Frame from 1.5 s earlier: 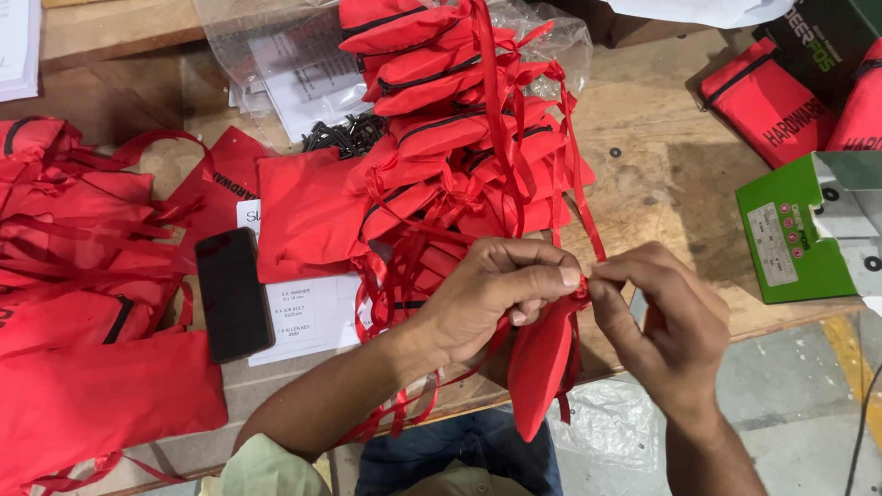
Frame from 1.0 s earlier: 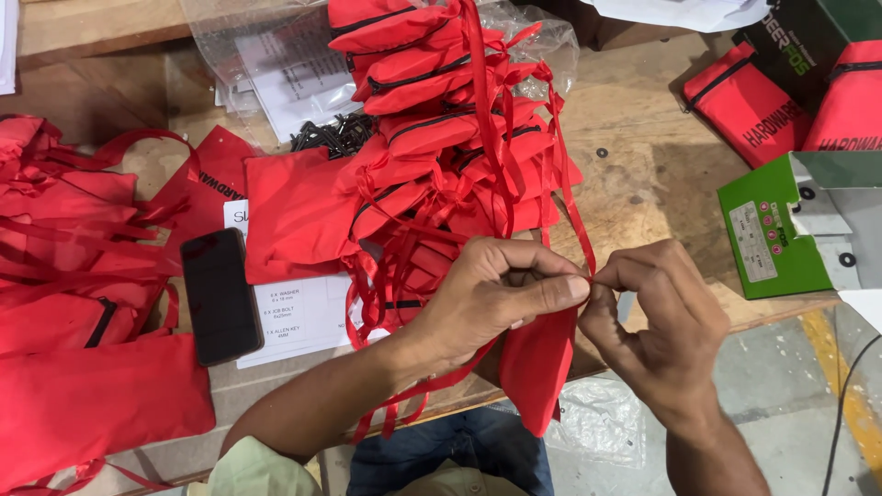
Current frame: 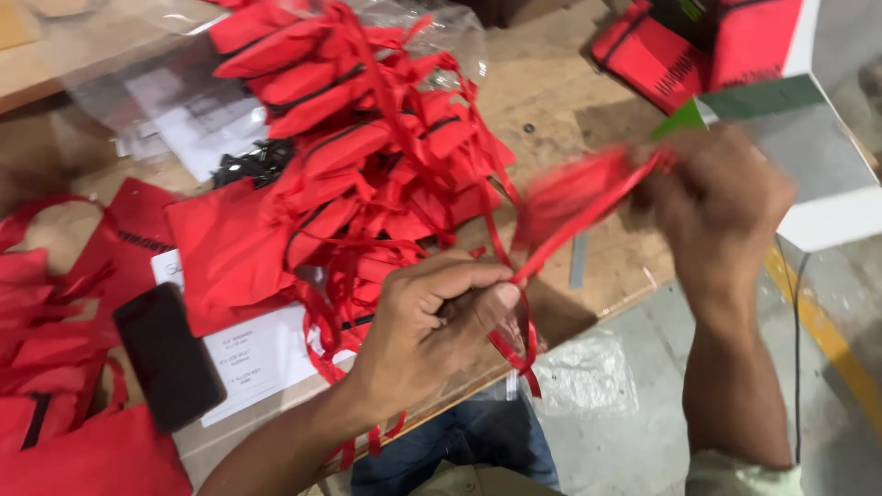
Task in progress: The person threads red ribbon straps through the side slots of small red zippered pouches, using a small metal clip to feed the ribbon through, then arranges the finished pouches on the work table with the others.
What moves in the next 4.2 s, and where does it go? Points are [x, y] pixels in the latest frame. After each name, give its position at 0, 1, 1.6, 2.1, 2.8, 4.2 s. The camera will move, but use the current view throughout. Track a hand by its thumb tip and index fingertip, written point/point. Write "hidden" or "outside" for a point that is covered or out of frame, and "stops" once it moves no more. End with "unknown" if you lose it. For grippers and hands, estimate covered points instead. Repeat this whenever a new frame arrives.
red zippered pouch: [572, 196] [564, 151] stops
flat metal blade: [577, 259] [569, 277] [593, 295] [538, 375] [525, 462] hidden
long red satin ribbon: [521, 276] [525, 392] [551, 422] [564, 454] [578, 466] [565, 405]
left hand: [512, 297]/[513, 280] [521, 413]/[520, 403] [547, 447]/[556, 426] [562, 476]/[567, 464] [563, 481]/[594, 444] [558, 423]/[541, 406]
right hand: [644, 163]/[649, 159] [572, 335]/[564, 303] [620, 320]/[634, 305] [571, 392]/[575, 385] [590, 470]/[598, 467] [605, 404]/[606, 402]

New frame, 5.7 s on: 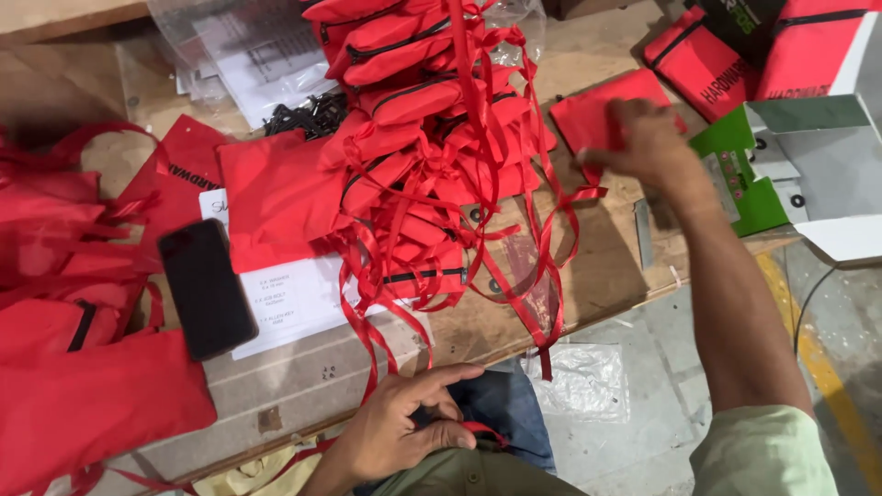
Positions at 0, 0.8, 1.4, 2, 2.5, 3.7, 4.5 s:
red zippered pouch: [604, 117] [549, 132] stops
red zippered pouch: [703, 66] [703, 66] [695, 19] [671, 159] [601, 204] stops
long red satin ribbon: [482, 431] [486, 419] [522, 410] [563, 400] [591, 340] [542, 359] [538, 363]
left hand: [473, 443]/[481, 369] [477, 429]/[484, 369] [473, 393]/[497, 374] [562, 410]/[562, 391] [589, 341]/[591, 350] [558, 324]/[536, 324] [549, 339]/[537, 333]
right hand: [591, 147]/[616, 116] [571, 71]/[574, 84] [702, 42]/[706, 39] [719, 171]/[713, 153] [632, 329]/[623, 308] [552, 345]/[554, 332] [550, 351]/[553, 330]

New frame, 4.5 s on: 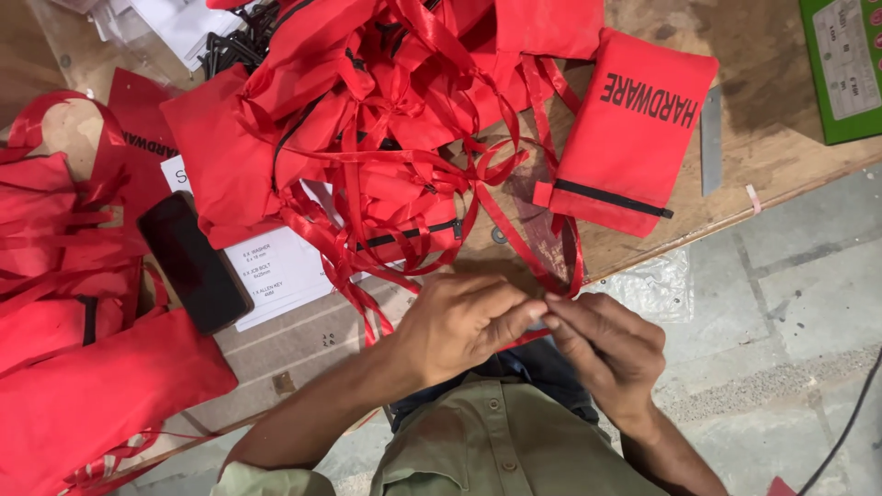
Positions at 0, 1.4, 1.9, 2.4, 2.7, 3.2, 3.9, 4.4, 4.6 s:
red zippered pouch: [633, 132] [633, 132] [653, 144] [655, 147] [654, 147] [655, 150] [654, 161] stops
long red satin ribbon: [531, 336] [518, 322] [558, 333] [565, 345] [566, 343] [570, 343] [573, 345] [576, 334] [575, 331]
left hand: [541, 318]/[528, 307] [543, 225]/[549, 197] [574, 233]/[578, 219] [570, 230]/[580, 224] [582, 237]/[590, 228] [586, 239]/[590, 236] [586, 231]/[584, 245] [594, 229]/[593, 241] [597, 230]/[594, 241]
right hand: [553, 315]/[558, 291] [563, 305]/[564, 298] [576, 308]/[574, 301] [610, 288]/[598, 289] [611, 286]/[599, 286] [614, 284]/[603, 285] [614, 293]/[603, 294] [610, 272]/[597, 279] [606, 270]/[600, 272]

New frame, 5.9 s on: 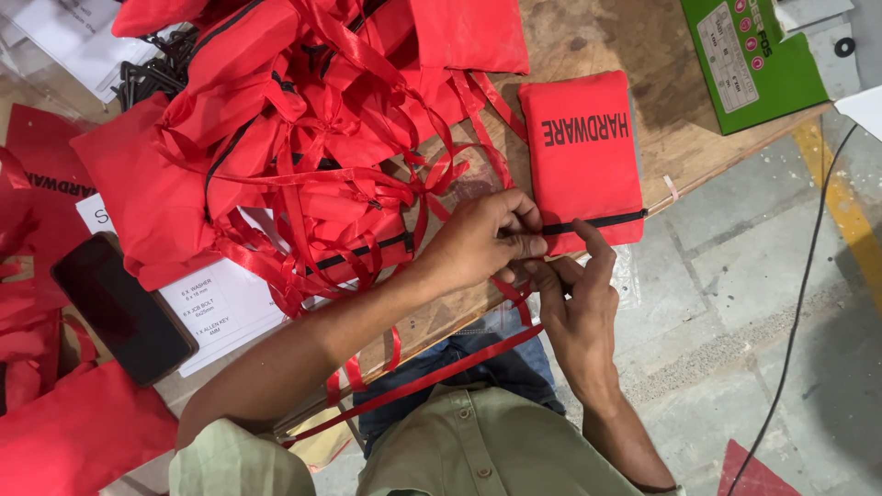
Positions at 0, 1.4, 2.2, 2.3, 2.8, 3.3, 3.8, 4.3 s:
red zippered pouch: [583, 160] [631, 153] [588, 262] [546, 266] [531, 267] [542, 278] [514, 295] [528, 309]
long red satin ribbon: [524, 336] [555, 227] [550, 192] [533, 181] [511, 183] [468, 172] [452, 181] [442, 193]
left hand: [543, 237]/[532, 232] [539, 261]/[551, 259] [519, 208]/[533, 222] [502, 198]/[527, 201] [485, 212]/[503, 192] [480, 209]/[468, 191] [456, 238]/[460, 193] [453, 207]/[460, 193]
right hand: [544, 267]/[578, 227] [570, 228]/[571, 223] [594, 193]/[585, 189] [564, 203]/[556, 196] [538, 224]/[529, 183] [479, 171]/[478, 167] [493, 160]/[481, 147] [477, 237]/[460, 173]

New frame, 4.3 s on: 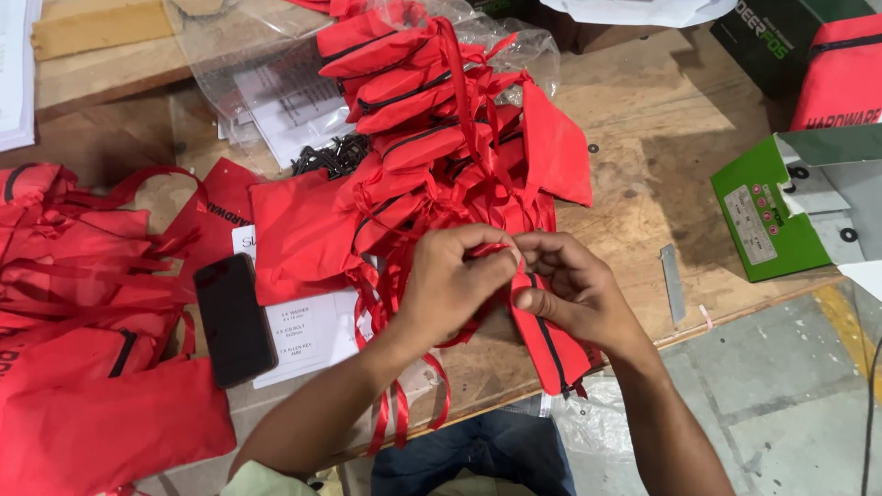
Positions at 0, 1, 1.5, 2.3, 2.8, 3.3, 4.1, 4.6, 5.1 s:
red zippered pouch: [554, 338] [567, 320] [571, 318] [527, 322] [543, 324] [541, 325] [537, 325] [536, 325] [552, 328]
long red satin ribbon: [504, 251] [543, 258] [556, 255] [533, 255] [526, 256] [530, 253] [528, 254] [524, 258] [544, 256]
left hand: [511, 258]/[516, 252] [536, 264]/[550, 257] [519, 274]/[536, 251] [522, 266]/[530, 249] [520, 263]/[527, 248] [519, 263]/[521, 254] [521, 267]/[515, 258] [525, 266]/[524, 247] [533, 262]/[541, 257]
right hand: [524, 283]/[517, 242] [551, 267]/[556, 246] [588, 247]/[588, 251] [558, 278]/[544, 265] [543, 263]/[539, 227] [538, 265]/[547, 238] [537, 268]/[537, 244] [535, 261]/[539, 247] [557, 270]/[563, 251]

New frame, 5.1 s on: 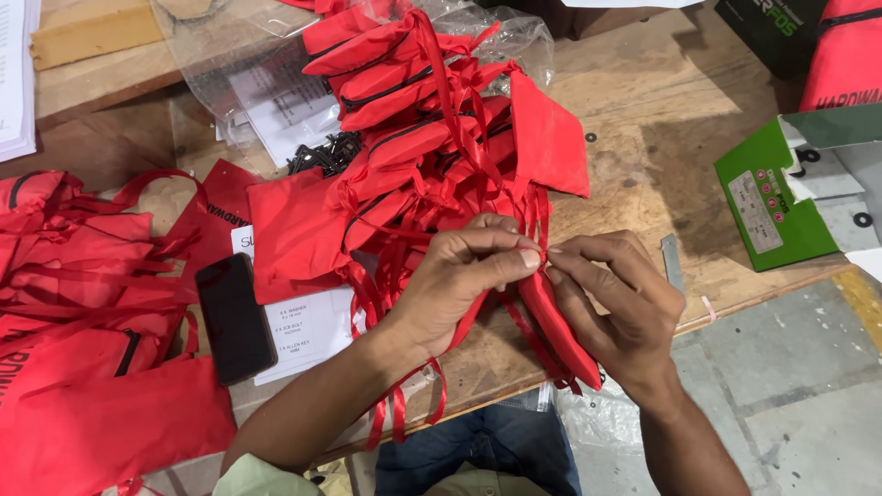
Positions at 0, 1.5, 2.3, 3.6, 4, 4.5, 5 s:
red zippered pouch: [560, 328] [606, 305] [648, 170] stops
flat metal blade: [673, 266] hidden [642, 265] [487, 447] [512, 464] [550, 440] [666, 318]
long red satin ribbon: [542, 256] [580, 249] [521, 339] [496, 454] [547, 471] [580, 454] [445, 472]
left hand: [530, 263]/[539, 257] [569, 273]/[577, 266] [515, 355]/[517, 360] [479, 470]/[486, 472] [529, 481]/[566, 451] [567, 465]/[566, 443] [441, 483]/[451, 392]
right hand: [555, 271]/[559, 251] [625, 288]/[632, 263] [621, 342]/[649, 280] [532, 460]/[519, 443] [553, 490]/[547, 467] [591, 461]/[598, 448] [703, 353]/[707, 343]

